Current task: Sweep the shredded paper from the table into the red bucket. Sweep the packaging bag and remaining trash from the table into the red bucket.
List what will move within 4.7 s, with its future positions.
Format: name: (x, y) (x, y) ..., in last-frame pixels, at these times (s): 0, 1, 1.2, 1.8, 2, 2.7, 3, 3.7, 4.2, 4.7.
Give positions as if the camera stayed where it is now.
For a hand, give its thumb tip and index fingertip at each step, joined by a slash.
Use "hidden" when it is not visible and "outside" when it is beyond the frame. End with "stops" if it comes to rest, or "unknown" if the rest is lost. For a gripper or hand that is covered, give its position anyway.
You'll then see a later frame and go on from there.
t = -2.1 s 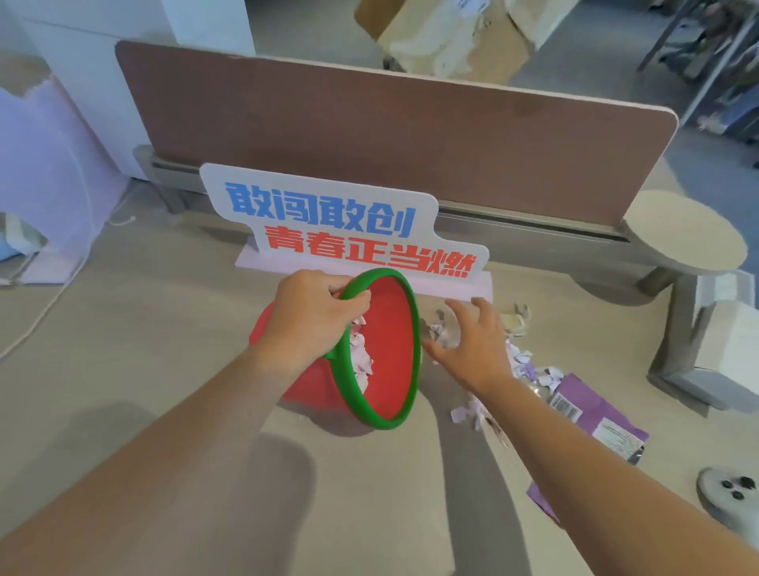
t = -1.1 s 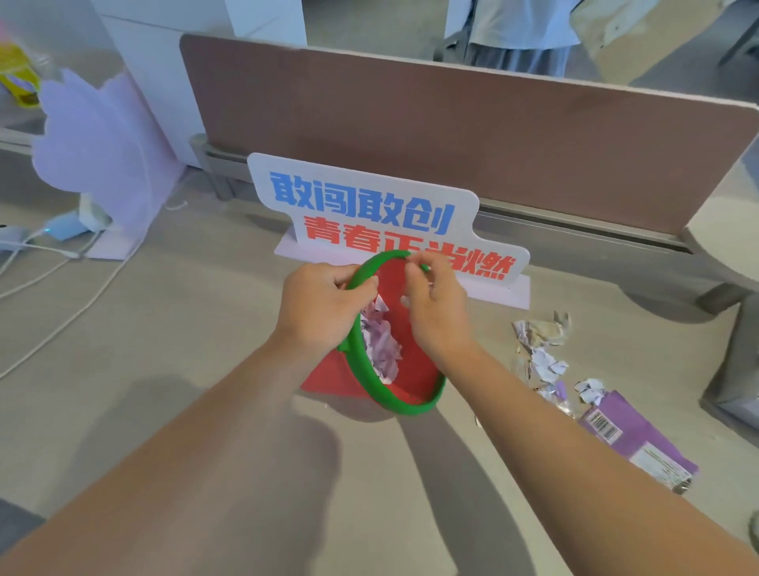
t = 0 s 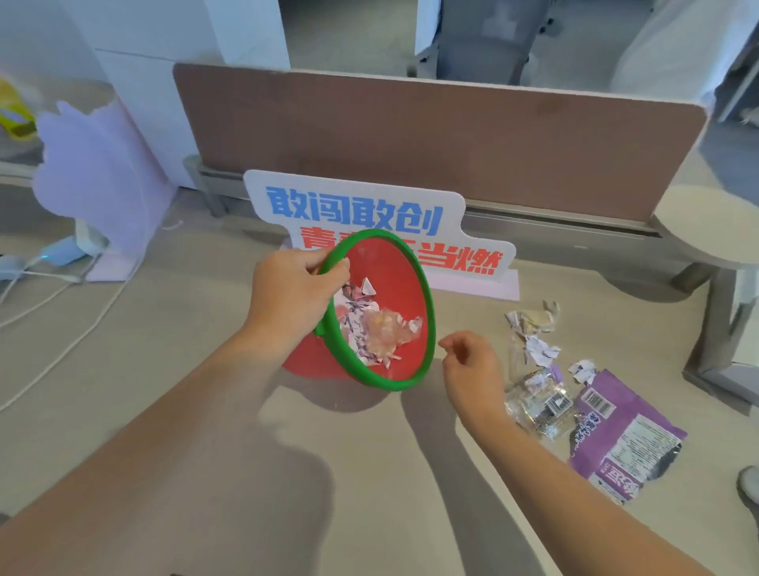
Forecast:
red bucket with green rim: (362, 314) (171, 354) (152, 352) (115, 316) (111, 320) (126, 328) (161, 326) (268, 329) (441, 381) (457, 375)
purple packaging bag: (623, 437) (623, 437) (623, 437) (623, 437) (623, 437) (623, 437) (623, 437) (623, 437) (623, 437) (562, 417)
crumpled translucent wrapper with paper shreds: (387, 331) (195, 365) (177, 361) (144, 324) (140, 328) (156, 335) (188, 336) (277, 341) (457, 404) (478, 401)
left hand: (345, 259)/(350, 269) (136, 307)/(132, 331) (122, 303)/(119, 320) (65, 275)/(55, 290) (61, 277)/(76, 297) (84, 282)/(87, 303) (119, 278)/(121, 301) (251, 273)/(254, 295) (443, 320)/(436, 336) (456, 316)/(458, 331)
right hand: (453, 356)/(438, 343) (322, 368)/(320, 376) (306, 339)/(307, 334) (313, 329)/(303, 331) (300, 337)/(293, 343) (318, 330)/(313, 312) (311, 339)/(306, 335) (299, 351)/(288, 345) (631, 452)/(671, 466) (606, 455)/(601, 473)

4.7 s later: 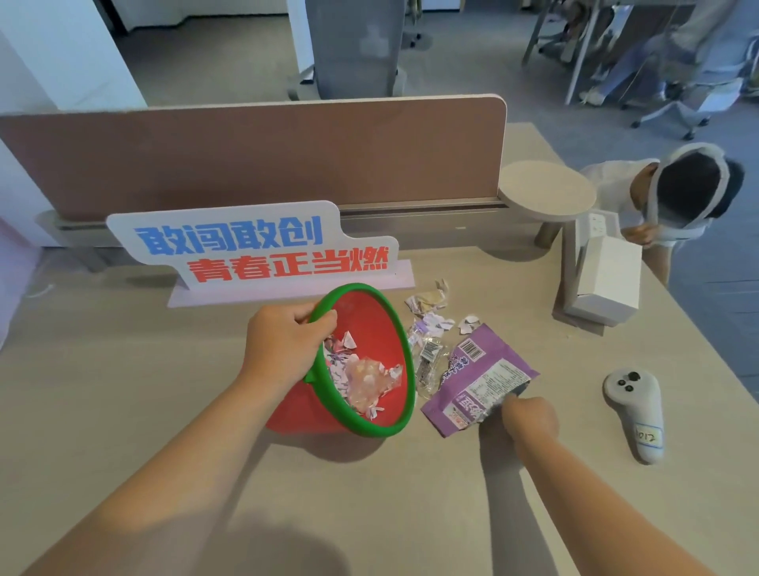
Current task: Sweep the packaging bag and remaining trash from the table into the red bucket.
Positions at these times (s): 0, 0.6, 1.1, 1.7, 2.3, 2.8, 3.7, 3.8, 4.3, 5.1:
red bucket with green rim: (347, 363) (334, 357) (308, 340) (317, 317) (305, 316) (280, 341) (293, 362) (295, 362) (292, 337) (298, 332)
purple packaging bag: (478, 380) (423, 326) (344, 346) (368, 331) (341, 332) (318, 359) (358, 363) (360, 363) (336, 354) (334, 353)
clear plastic wrapper with barcode: (429, 359) (429, 359) (429, 359) (429, 359) (429, 359) (412, 367) (352, 352) (343, 350) (289, 336) (290, 328)
bunch of paper shreds with yellowish wrapper: (431, 311) (431, 311) (431, 311) (431, 311) (410, 320) (414, 320) (414, 320) (414, 320) (413, 318) (386, 321)
crumpled translucent wrapper with paper shreds: (370, 381) (355, 375) hidden hidden hidden hidden hidden hidden hidden hidden
left hand: (336, 310)/(341, 323) (319, 300)/(324, 311) (285, 291)/(290, 297) (321, 270)/(321, 286) (305, 269)/(304, 280) (257, 291)/(258, 302) (266, 311)/(272, 323) (268, 310)/(274, 319) (262, 290)/(266, 301) (265, 290)/(271, 289)
right hand: (507, 401)/(506, 417) (420, 353)/(424, 358) (301, 381)/(293, 391) (445, 304)/(444, 291) (383, 321)/(386, 313) (354, 423)/(366, 383) (266, 374)/(267, 359) (272, 386)/(269, 361) (417, 308)/(428, 303) (382, 322)/(386, 324)

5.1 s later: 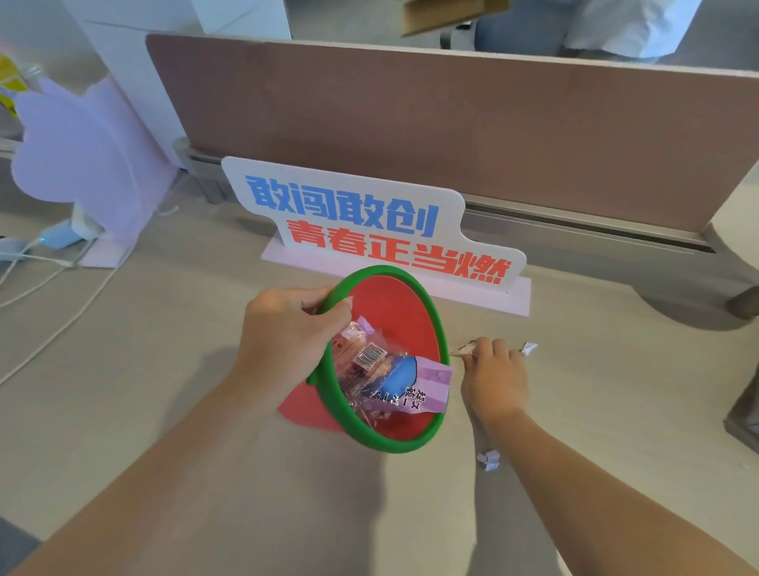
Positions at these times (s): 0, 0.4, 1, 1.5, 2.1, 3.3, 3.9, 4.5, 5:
red bucket with green rim: (374, 361) (370, 362) (371, 371) (376, 355) (379, 373) (370, 386) (359, 384) (381, 409) (381, 406)
purple packaging bag: (409, 384) (405, 386) (401, 405) (418, 381) (422, 405) (413, 423) (405, 419) (434, 450) (433, 447)
clear plastic wrapper with barcode: (365, 362) (344, 373) (347, 376) hidden hidden hidden hidden hidden hidden
bunch of paper shreds with yellowish wrapper: (480, 352) (493, 312) (409, 351) (382, 367) (383, 388) (372, 406) (359, 405) (402, 426) (398, 423)
small folded paper scrap: (528, 348) (528, 348) (528, 348) (528, 328) hidden hidden hidden hidden hidden
left hand: (351, 296)/(358, 299) (358, 291)/(373, 306) (369, 296)/(381, 311) (363, 287)/(366, 300) (371, 307)/(375, 325) (372, 316)/(377, 329) (351, 315)/(360, 332) (412, 350)/(425, 355) (394, 335)/(408, 345)
right hand: (474, 350)/(478, 351) (493, 316)/(487, 320) (427, 344)/(406, 310) (528, 327)/(521, 319) (478, 461)/(466, 426) (535, 392)/(519, 390) (486, 353)/(478, 369) (512, 463)/(502, 472) (440, 392)/(421, 385)

